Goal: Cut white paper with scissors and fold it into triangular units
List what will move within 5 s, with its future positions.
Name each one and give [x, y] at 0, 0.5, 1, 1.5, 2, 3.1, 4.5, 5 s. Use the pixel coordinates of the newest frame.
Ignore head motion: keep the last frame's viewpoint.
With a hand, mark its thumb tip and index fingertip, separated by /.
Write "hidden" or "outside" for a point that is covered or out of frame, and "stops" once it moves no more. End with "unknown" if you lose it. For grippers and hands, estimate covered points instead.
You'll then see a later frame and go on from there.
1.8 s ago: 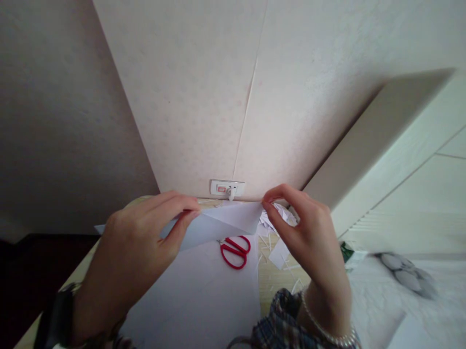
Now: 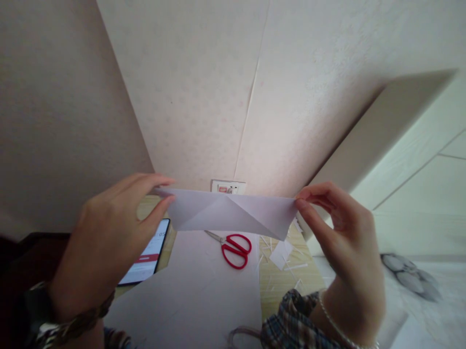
creased white paper square: [227, 211] [213, 221] [217, 230] [201, 217] [216, 191] [223, 185] [198, 210] [221, 208]
left hand: [169, 193]/[173, 186] [201, 210]/[206, 218] [209, 217]/[215, 226] [178, 204]/[186, 213] [161, 186]/[170, 195] [243, 238]/[194, 151] unknown
right hand: [297, 201]/[298, 207] [281, 206]/[278, 208] [226, 217]/[221, 227] [301, 196]/[297, 197] [264, 204]/[263, 199] [249, 194]/[255, 217] [254, 209]/[256, 221] [280, 193]/[268, 199]

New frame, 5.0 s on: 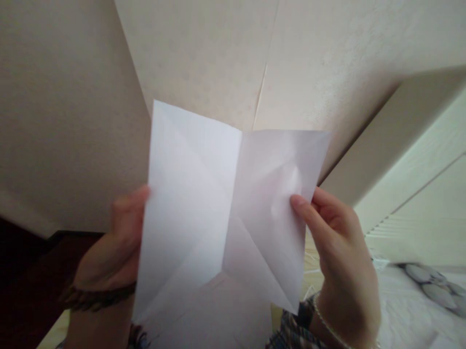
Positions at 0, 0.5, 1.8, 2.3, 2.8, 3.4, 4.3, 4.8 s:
creased white paper square: [232, 208] [249, 204] [246, 218] [239, 209] [241, 202] [241, 203] [230, 200] [233, 200]
right hand: [290, 194]/[278, 200] [309, 194]/[297, 190] [318, 199]/[310, 189] [282, 205]/[279, 211] [282, 197]/[277, 203] [277, 203]/[267, 205] [257, 221]/[252, 223] [259, 223]/[254, 219]

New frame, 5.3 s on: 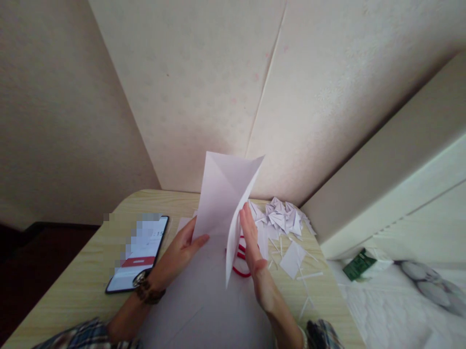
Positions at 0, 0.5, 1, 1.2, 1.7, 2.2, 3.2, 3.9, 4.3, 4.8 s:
creased white paper square: [229, 204] [236, 216] [237, 217] [234, 213] [215, 228] [220, 233] [221, 239] [221, 239] [224, 247] [223, 248]
left hand: [214, 232]/[214, 216] [220, 241]/[225, 223] [222, 239]/[225, 236] [216, 231]/[220, 232] [214, 226]/[211, 225] [218, 232]/[215, 235] [217, 232]/[217, 235] [215, 231]/[214, 236] [219, 237]/[217, 241] [218, 236]/[215, 243]
right hand: [261, 265]/[242, 214] [244, 233]/[261, 205] [246, 231]/[249, 216] [248, 230]/[242, 227] [235, 235]/[236, 250] [238, 233]/[237, 248] [243, 232]/[241, 249] [243, 230]/[245, 249] [244, 230]/[239, 239] [243, 231]/[240, 242]

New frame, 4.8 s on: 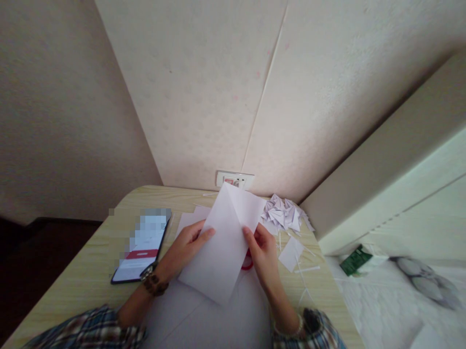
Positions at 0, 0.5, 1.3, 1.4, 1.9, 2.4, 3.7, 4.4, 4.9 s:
creased white paper square: [224, 241] [222, 249] [221, 252] [221, 252] [220, 255] [219, 257] [197, 226] [186, 218] [189, 218]
red-handled scissors: [248, 260] [248, 260] [248, 260] [248, 260] [248, 260] [248, 260] [248, 260] [237, 245] [242, 233]
left hand: [219, 230]/[216, 237] [218, 228]/[213, 236] [217, 228]/[217, 235] [217, 229]/[215, 237] [217, 229]/[217, 238] [215, 227]/[210, 240] [183, 206]/[181, 219] [164, 204]/[161, 199] [168, 203]/[173, 211]
right hand: [244, 226]/[240, 236] [244, 226]/[241, 239] [245, 225]/[248, 243] [248, 225]/[248, 241] [256, 221]/[259, 239] [254, 223]/[251, 238] [248, 225]/[243, 226] [235, 247]/[231, 235] [240, 234]/[240, 222]

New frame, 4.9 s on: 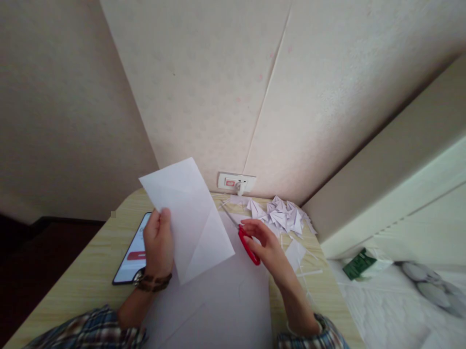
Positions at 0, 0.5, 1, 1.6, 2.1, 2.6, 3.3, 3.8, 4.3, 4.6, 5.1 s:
creased white paper square: [190, 219] [213, 243] [218, 248] [223, 246] [231, 235] [223, 220] [188, 189] hidden hidden hidden hidden
red-handled scissors: [243, 236] [248, 235] [253, 233] [256, 229] [265, 227] [274, 226] [317, 321] hidden hidden hidden hidden
left hand: [169, 204]/[175, 212] [202, 217]/[198, 230] [210, 220]/[210, 230] [213, 222]/[212, 230] [223, 233]/[223, 237] [211, 222]/[214, 223] [183, 205]/[183, 204] unknown
right hand: [242, 236]/[241, 224] [250, 235]/[244, 217] [238, 238]/[244, 221] [243, 232]/[252, 218] [253, 227]/[263, 217] [261, 223]/[270, 218] [277, 255]/[272, 252] unknown

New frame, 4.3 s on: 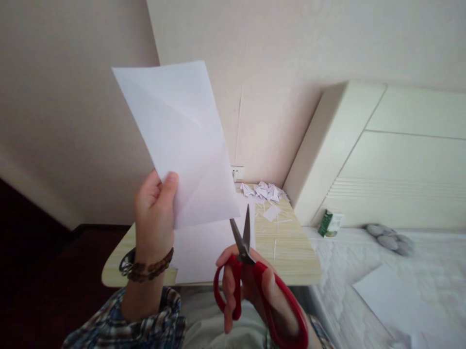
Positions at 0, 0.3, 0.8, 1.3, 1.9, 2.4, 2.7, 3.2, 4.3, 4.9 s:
creased white paper square: [186, 145] [183, 161] [176, 160] [156, 149] [96, 159] [150, 158] [156, 160] [159, 161] [171, 169] [168, 168]
red-handled scissors: [248, 264] [239, 262] [240, 266] [241, 265] [286, 265] [242, 283] [237, 281] [242, 281] stops
left hand: [177, 171]/[181, 172] [176, 188]/[181, 185] [167, 195]/[174, 203] [166, 196]/[173, 199] [127, 198]/[127, 211] [154, 191]/[158, 194] [158, 190]/[161, 196] [163, 190]/[161, 202] [169, 190]/[164, 204] [166, 190]/[162, 200]
right hand: [267, 265]/[217, 263] [252, 256]/[214, 266] [256, 266]/[215, 269] [263, 269]/[218, 270] [324, 279]/[263, 266] [271, 291]/[213, 301] [261, 288]/[204, 300] [269, 291]/[210, 301] [264, 287]/[212, 299] [265, 290]/[217, 301]

